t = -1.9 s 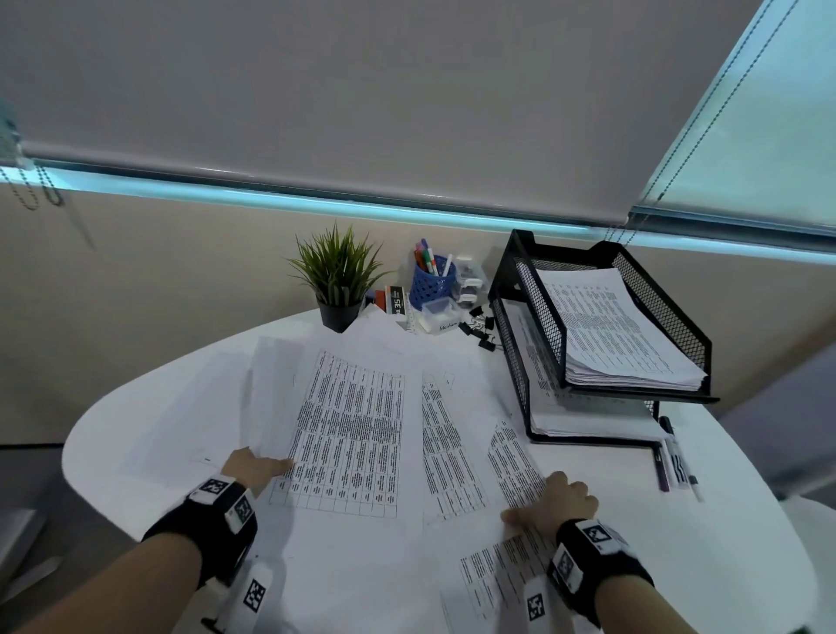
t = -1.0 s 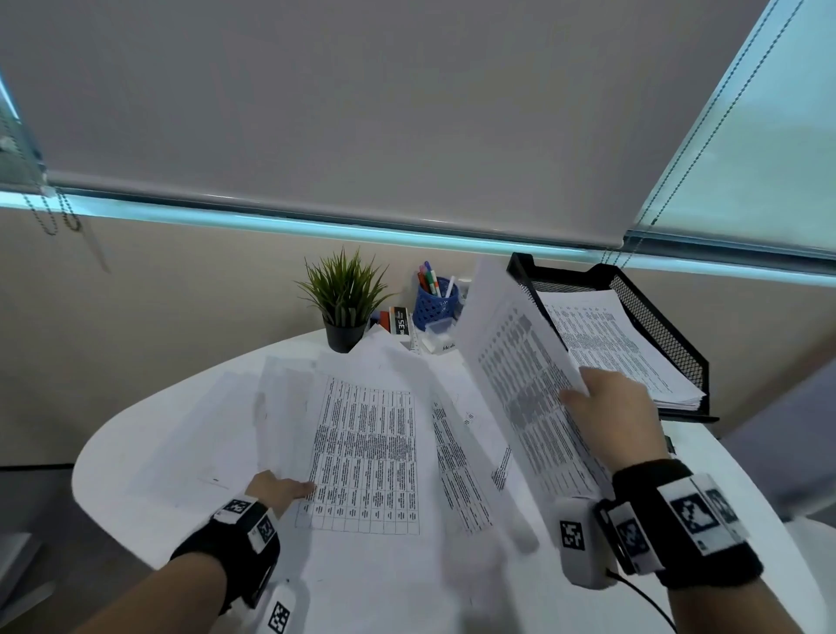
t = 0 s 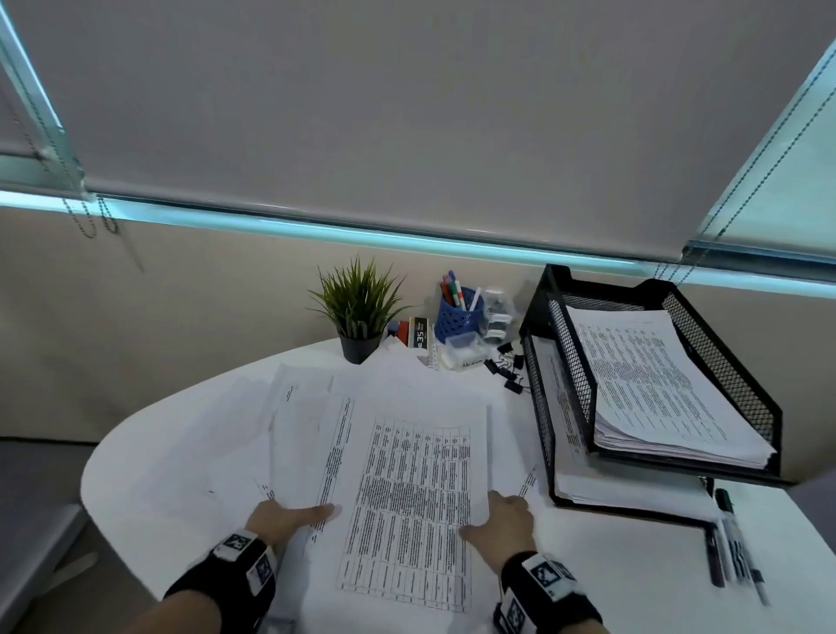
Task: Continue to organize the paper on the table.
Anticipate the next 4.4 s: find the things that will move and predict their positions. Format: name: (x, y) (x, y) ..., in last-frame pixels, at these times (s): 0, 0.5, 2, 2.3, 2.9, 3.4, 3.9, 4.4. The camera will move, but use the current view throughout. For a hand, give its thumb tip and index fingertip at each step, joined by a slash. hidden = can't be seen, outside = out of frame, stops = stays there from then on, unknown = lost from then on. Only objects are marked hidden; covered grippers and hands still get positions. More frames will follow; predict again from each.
stack of printed paper sheets: (411, 503) (414, 510) (449, 500) (460, 504) (471, 481) (466, 470) (464, 461) (459, 482)
left hand: (344, 514)/(304, 530) (343, 524)/(312, 528) (393, 492)/(386, 469) (411, 501)/(407, 465) (334, 463)/(281, 452) (330, 471)/(327, 475) (358, 470)/(363, 469) (333, 476)/(332, 470)
right hand: (457, 524)/(483, 503) (471, 504)/(496, 482) (490, 516)/(491, 497) (499, 524)/(505, 486) (510, 505)/(520, 477) (502, 495)/(515, 472) (495, 487)/(506, 468) (507, 511)/(515, 488)

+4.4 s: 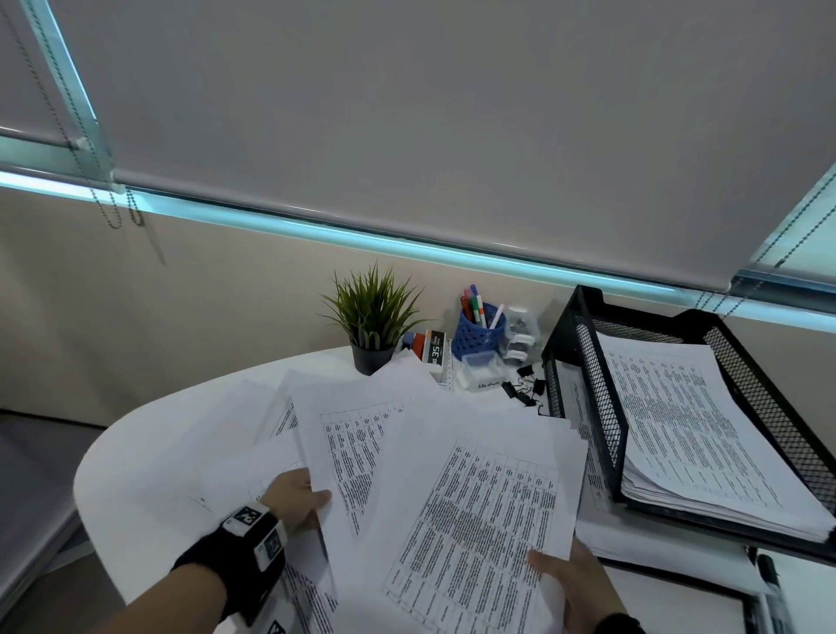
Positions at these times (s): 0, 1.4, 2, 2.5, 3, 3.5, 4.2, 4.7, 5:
stack of printed paper sheets: (464, 516) (455, 439) (450, 431) (451, 439) (452, 446) (457, 431) (453, 435) (444, 440) (440, 485)
left hand: (330, 495)/(330, 487) (384, 466)/(376, 410) (415, 432)/(400, 376) (402, 384)/(404, 356) (391, 300)/(387, 293) (427, 398)/(408, 368) (419, 456)/(395, 425) (391, 454)/(388, 441) (379, 485)/(386, 460)
right hand: (515, 555)/(526, 528) (509, 471)/(515, 431) (494, 432)/(509, 387) (506, 406)/(522, 372) (518, 398)/(520, 379) (515, 404)/(527, 373) (472, 451)/(504, 425) (473, 474)/(491, 459) (479, 512)/(484, 498)

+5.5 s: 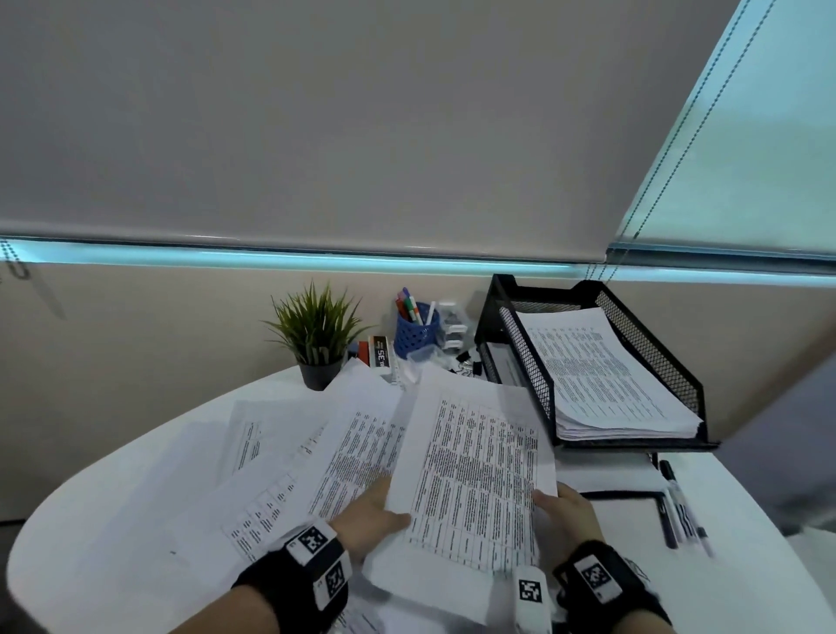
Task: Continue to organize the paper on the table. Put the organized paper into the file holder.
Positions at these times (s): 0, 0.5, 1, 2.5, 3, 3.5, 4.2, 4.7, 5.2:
stack of printed paper sheets: (470, 486) (550, 478) (594, 477) (579, 475) stops
bunch of loose printed paper sheets: (313, 477) (313, 477) (313, 477) (368, 505) (398, 515) (424, 525) (424, 523) (439, 523) (419, 540)
left hand: (411, 523)/(416, 484) (496, 547)/(507, 501) (560, 493)/(551, 457) (334, 515)/(281, 471) (340, 520)/(324, 481) (308, 464)/(264, 436) (312, 439)/(298, 433) (299, 435)/(304, 433) (302, 422)/(295, 445)
right hand: (532, 499)/(523, 488) (624, 531)/(603, 496) (668, 492)/(658, 478) (479, 534)/(493, 510) (431, 516)/(468, 503) (460, 529)/(462, 530) (454, 535)/(471, 516) (486, 527)/(497, 514) (465, 579)/(477, 581)

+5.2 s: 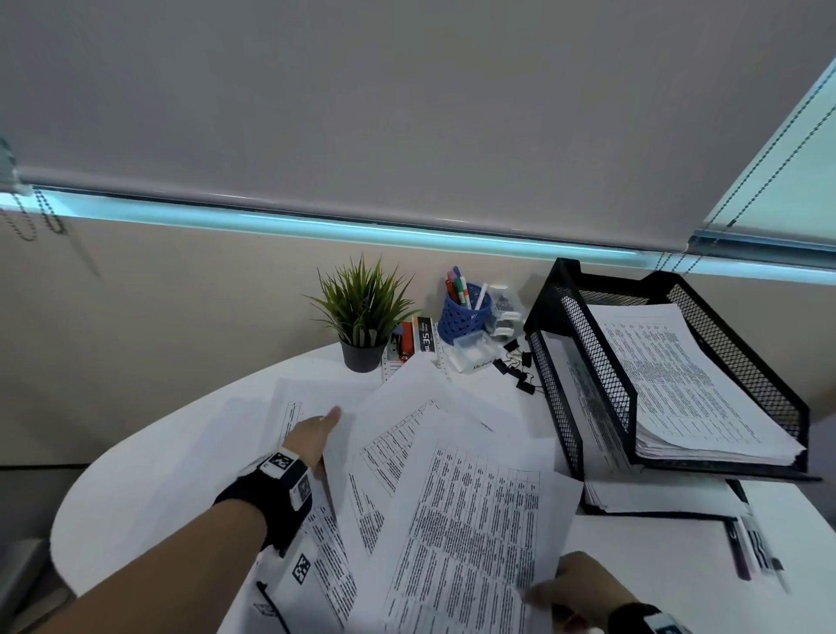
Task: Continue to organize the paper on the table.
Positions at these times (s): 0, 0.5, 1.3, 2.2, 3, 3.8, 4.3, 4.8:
bunch of loose printed paper sheets: (451, 529) (461, 533) (411, 516) (421, 497) (417, 501) (409, 526) stops
left hand: (346, 408)/(338, 433) (330, 444)/(313, 447) (318, 470)/(309, 464) (334, 470)/(326, 459) (340, 463)/(334, 454) (317, 485)/(300, 461) (269, 509)/(253, 485) (310, 497)/(300, 477)
right hand: (520, 596)/(532, 600) (578, 562)/(563, 551) (499, 524)/(511, 516) (493, 433)/(500, 394) (449, 473)/(476, 438) (454, 510)/(488, 473) (451, 528)/(489, 484) (451, 524)/(490, 485)

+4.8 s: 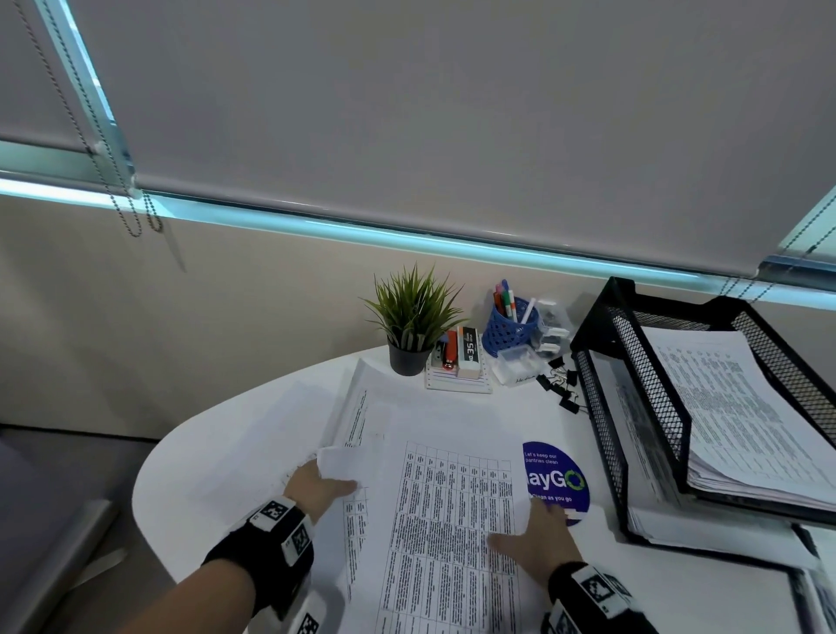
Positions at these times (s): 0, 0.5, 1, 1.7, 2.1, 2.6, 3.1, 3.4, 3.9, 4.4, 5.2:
bunch of loose printed paper sheets: (444, 533) (430, 514) (439, 508) (453, 521) (444, 519) (447, 517) (450, 511) (450, 515) (466, 518) (467, 517) (481, 505)
left hand: (353, 487)/(344, 468) (382, 476)/(373, 454) (384, 460)/(378, 439) (326, 497)/(330, 494) (324, 473)/(325, 472) (331, 460)/(332, 465) (341, 444)/(343, 444) (355, 451)/(366, 446) (307, 429)/(316, 424) (343, 461)/(334, 457) (314, 478)/(312, 487)
right hand: (485, 532)/(527, 499) (487, 500)/(502, 471) (502, 512)/(501, 498) (520, 524)/(521, 506) (528, 521)/(527, 511) (540, 516)/(534, 516) (541, 515)/(539, 525) (533, 494)/(532, 501) (574, 503)/(582, 524) (524, 528)/(536, 515) (578, 490)/(575, 476)

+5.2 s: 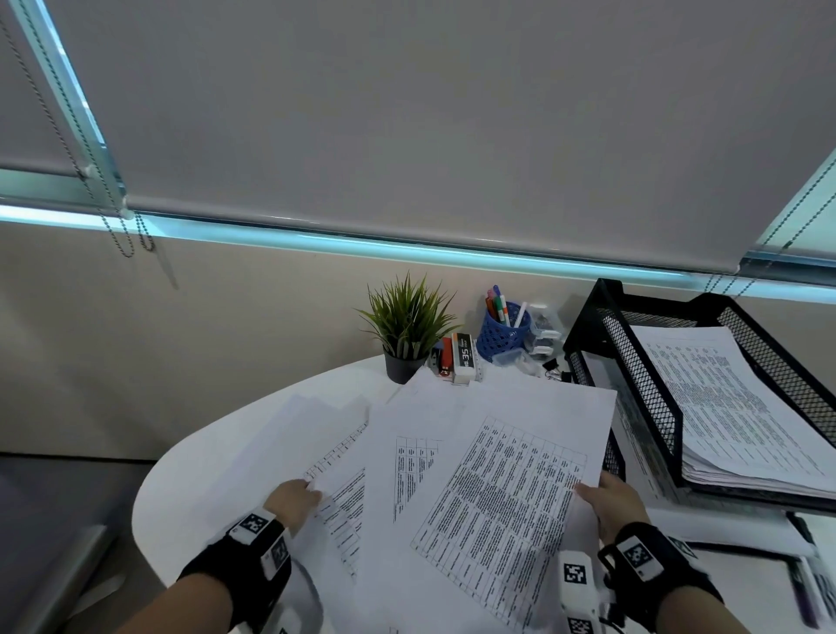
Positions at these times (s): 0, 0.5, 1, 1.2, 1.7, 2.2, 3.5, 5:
bunch of loose printed paper sheets: (483, 510) (478, 510) (470, 514) (471, 513) (469, 515) (473, 518) (484, 524) (412, 526)
left hand: (316, 490)/(314, 500) (372, 485)/(358, 477) (407, 482)/(388, 475) (415, 503)/(401, 482) (414, 523)/(410, 493) (406, 512)/(409, 485) (334, 480)/(320, 443) (364, 510)/(351, 498)
right hand: (577, 490)/(574, 476) (563, 510)/(570, 499) (555, 528)/(554, 513) (552, 535)/(549, 518) (537, 532)/(550, 529) (526, 541)/(526, 515) (557, 538)/(554, 526) (470, 510)/(490, 499)

